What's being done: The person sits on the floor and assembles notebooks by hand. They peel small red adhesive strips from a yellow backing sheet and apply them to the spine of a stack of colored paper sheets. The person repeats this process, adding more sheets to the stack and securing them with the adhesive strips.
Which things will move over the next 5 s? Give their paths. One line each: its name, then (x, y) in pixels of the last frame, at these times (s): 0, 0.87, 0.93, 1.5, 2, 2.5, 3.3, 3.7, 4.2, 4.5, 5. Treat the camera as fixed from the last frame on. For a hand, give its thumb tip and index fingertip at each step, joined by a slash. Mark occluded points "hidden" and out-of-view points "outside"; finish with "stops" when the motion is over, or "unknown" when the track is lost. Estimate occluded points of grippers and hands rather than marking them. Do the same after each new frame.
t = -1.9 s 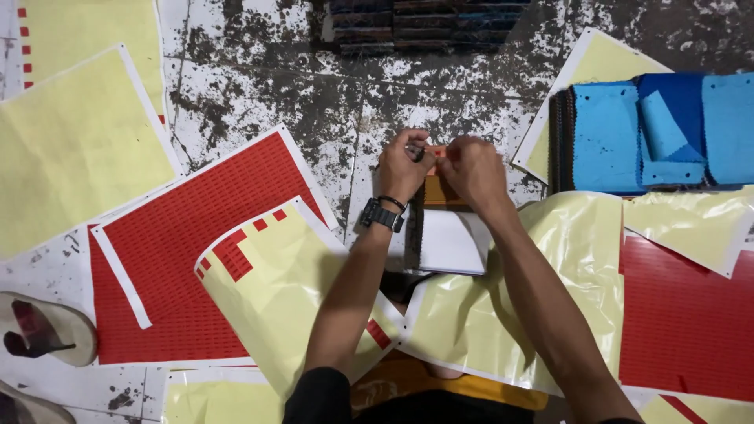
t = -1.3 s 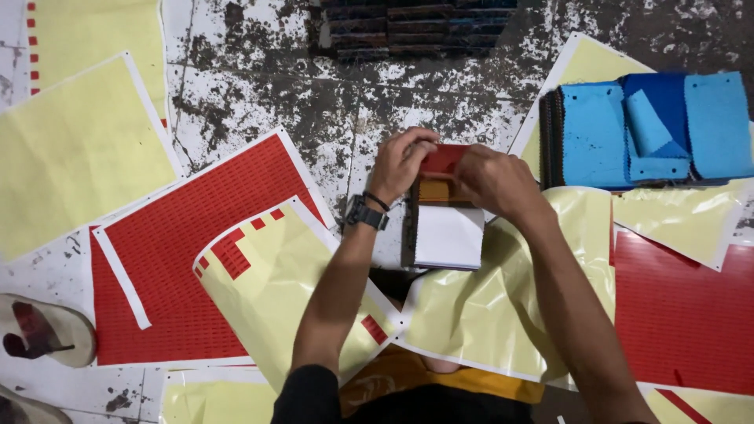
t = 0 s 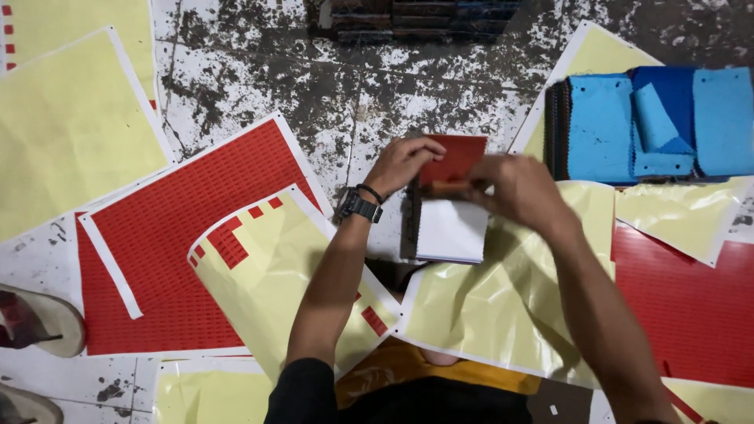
yellow backing sheet with red stickers: (509, 286) (509, 286) (509, 286) (509, 286) (509, 286) (517, 271) (494, 266) stops
small red sticker: hidden hidden hidden hidden (582, 301) (624, 326) (603, 297) (597, 295) (583, 293) hidden hidden
left hand: (429, 157)/(446, 156) (448, 175)/(454, 157) (449, 175)/(455, 159) (570, 315)/(571, 299) (576, 296)/(584, 300) (593, 310)/(603, 286) (567, 343)/(581, 312) (565, 341)/(578, 310) (566, 341)/(579, 310) (558, 342)/(572, 312) (594, 290)/(608, 285)
right hand: (471, 202)/(466, 188) (523, 233)/(509, 229) (532, 234)/(515, 230) (594, 250)/(554, 237) (583, 309)/(589, 302) (626, 331)/(625, 331) (605, 296)/(604, 298) (602, 294)/(603, 297) (588, 290)/(587, 294) (589, 296)/(596, 292) (599, 264)/(607, 266)

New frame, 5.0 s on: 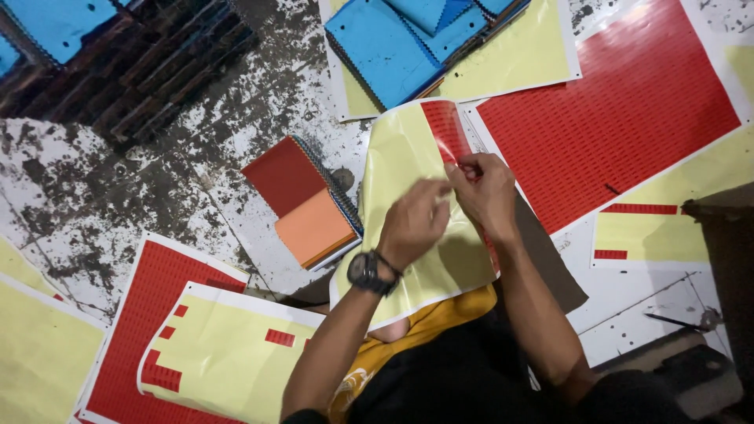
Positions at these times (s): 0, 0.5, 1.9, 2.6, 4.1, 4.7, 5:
small red sticker: hidden (442, 164) (409, 143) (402, 137) (392, 136) (379, 139) (381, 139)
small red sticker: hidden hidden (425, 154) (413, 139) (401, 136) (391, 138) (390, 142)
small red sticker: hidden hidden hidden (432, 165) (422, 165) (414, 161) (412, 167)
left hand: (447, 200)/(454, 188) (439, 178)/(435, 159) (430, 171)/(408, 145) (427, 166)/(400, 140) (377, 158)/(392, 140) (359, 164)/(379, 142) (362, 162)/(381, 142)
right hand: (448, 170)/(461, 163) (449, 170)/(456, 164) (444, 162)/(447, 157) (441, 156)/(446, 150) (441, 148)/(449, 146) (448, 141)/(464, 132) (433, 137)/(445, 133)

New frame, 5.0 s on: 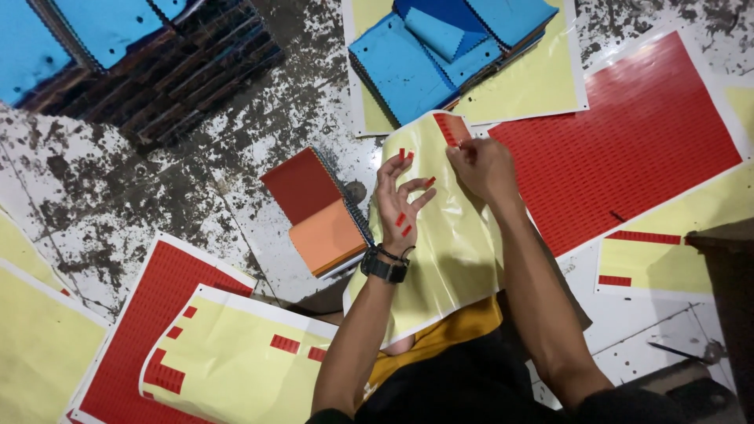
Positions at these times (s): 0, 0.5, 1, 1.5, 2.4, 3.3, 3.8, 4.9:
small red sticker: (402, 153) (406, 155) (337, 167) (258, 249) (269, 184) hidden hidden hidden
small red sticker: (410, 157) (412, 158) (352, 163) (238, 228) hidden hidden (270, 195) hidden
small red sticker: (430, 181) (431, 185) (379, 175) hidden hidden hidden hidden hidden
small red sticker: (401, 219) (403, 221) (348, 227) hidden hidden hidden hidden (254, 239)
small red sticker: (406, 231) (410, 231) (360, 237) hidden hidden hidden hidden hidden
left hand: (383, 174)/(401, 156) (388, 174)/(407, 158) (318, 192)/(338, 172) (222, 249)/(257, 240) (248, 214)/(254, 202) (251, 217)/(243, 194) (265, 214)/(255, 188) (237, 225)/(224, 209)
right hand: (450, 154)/(461, 151) (446, 150)/(457, 147) (364, 254)/(373, 245) (266, 246)/(263, 239) (279, 185)/(279, 184) (271, 183)/(283, 183) (280, 192)/(279, 189) (293, 189)/(293, 183)

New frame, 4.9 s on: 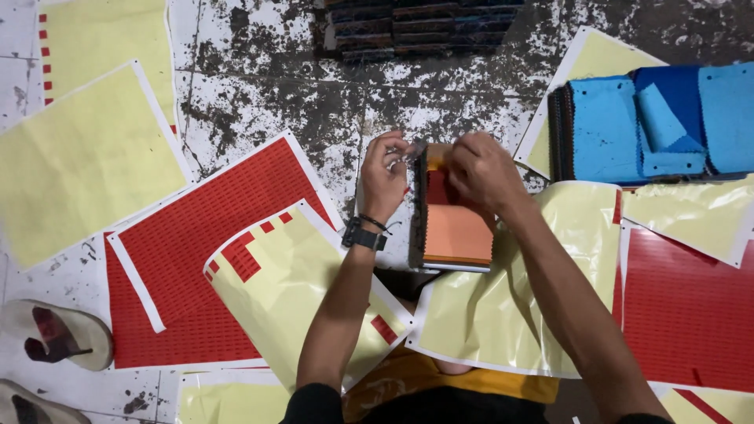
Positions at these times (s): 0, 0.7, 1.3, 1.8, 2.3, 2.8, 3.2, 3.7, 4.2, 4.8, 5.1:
small red sticker: (406, 191) (418, 192) hidden hidden (424, 184) (439, 153) (435, 149) (436, 149) hidden hidden hidden
small red sticker: hidden hidden hidden hidden hidden hidden hidden hidden (430, 179) (437, 153) (433, 149)
left hand: (398, 169)/(405, 150) (419, 170)/(428, 146) (415, 163)/(429, 155) (408, 163)/(417, 141) (425, 149)/(432, 133) (410, 149)/(414, 129) (432, 154)/(429, 137) (422, 147)/(418, 134) (430, 129)/(441, 125) (414, 163)/(421, 160) (421, 164)/(436, 156)
right hand: (451, 168)/(456, 163) (443, 173)/(442, 168) (439, 162)/(439, 159) (448, 152)/(455, 153) (442, 180)/(436, 173) (448, 162)/(442, 161) (439, 158)/(436, 155) (445, 153)/(449, 155) (435, 185)/(431, 179) (449, 162)/(444, 160) (440, 162)/(440, 160)

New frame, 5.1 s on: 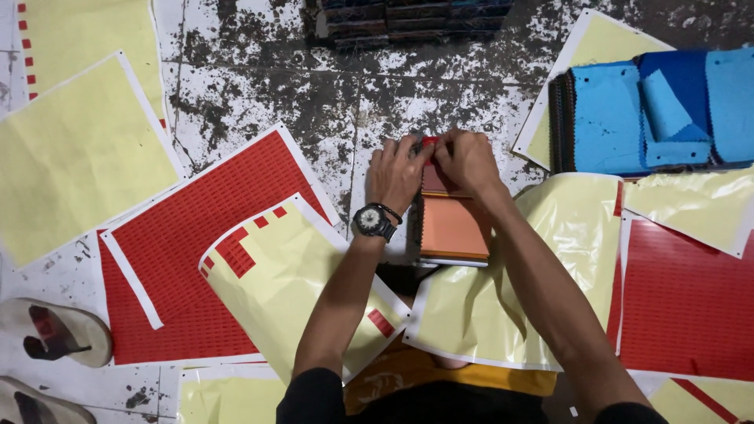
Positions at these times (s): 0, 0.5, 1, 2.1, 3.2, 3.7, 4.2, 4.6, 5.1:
yellow backing sheet with red stickers: (523, 276) (523, 276) (523, 276) (523, 276) (523, 276) (523, 276) (523, 276) (523, 282) (512, 296)
small red sticker: hidden hidden (425, 181) (430, 144) hidden hidden hidden hidden hidden
left hand: (417, 156)/(432, 148) (410, 155)/(423, 138) (416, 118)/(434, 114) (430, 149)/(424, 133) (427, 144)/(443, 143) (431, 162)/(442, 154) (454, 178)/(462, 153) (635, 261)/(651, 222) (607, 265)/(617, 227)
right hand: (436, 154)/(437, 152) (441, 144)/(445, 143) (434, 184)/(430, 180) (454, 150)/(451, 134) (458, 162)/(458, 150) (467, 235)/(461, 229) (512, 267)/(516, 238) (645, 231)/(625, 233) (619, 237)/(626, 234)

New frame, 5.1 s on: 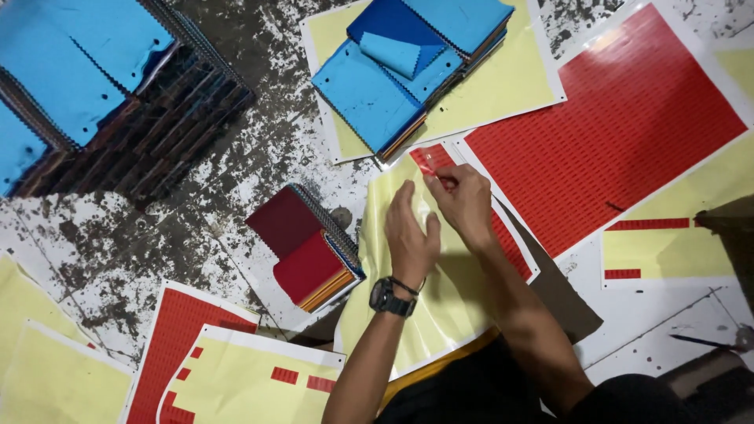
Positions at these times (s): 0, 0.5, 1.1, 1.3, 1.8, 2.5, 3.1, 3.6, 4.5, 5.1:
yellow backing sheet with red stickers: (430, 266) (428, 261) (425, 260) (423, 261) (422, 260) (420, 261) (419, 264) (417, 263) (413, 268) (403, 285)
small red sticker: hidden (423, 176) (402, 167) (399, 167) (384, 167) (386, 167) (365, 166) (368, 163) (315, 174) (268, 229)
small red sticker: hidden hidden hidden hidden (393, 169) (389, 171) (376, 166) (378, 166) (322, 170) (275, 226)
small red sticker: hidden hidden hidden hidden hidden (404, 183) (388, 177) (395, 178) (350, 176) (297, 229)
small red sticker: hidden hidden hidden hidden hidden hidden (408, 153) (406, 153) (366, 181) (315, 233)
small red sticker: hidden hidden hidden hidden hidden hidden hidden hidden (368, 218) (317, 277)
left hand: (430, 215)/(412, 182) (425, 192)/(413, 174) (419, 192)/(401, 165) (420, 184)/(400, 166) (416, 189)/(385, 164) (412, 191)/(385, 167) (407, 187)/(376, 169) (410, 184)/(377, 169) (331, 189)/(316, 173) (278, 250)/(266, 230)
right hand: (429, 182)/(437, 173) (427, 182)/(431, 174) (419, 178)/(422, 171) (425, 184)/(426, 166) (415, 176)/(416, 172) (414, 164)/(422, 161) (418, 157)/(418, 152) (404, 154)/(415, 153) (393, 183)/(407, 158) (397, 173)/(400, 173)

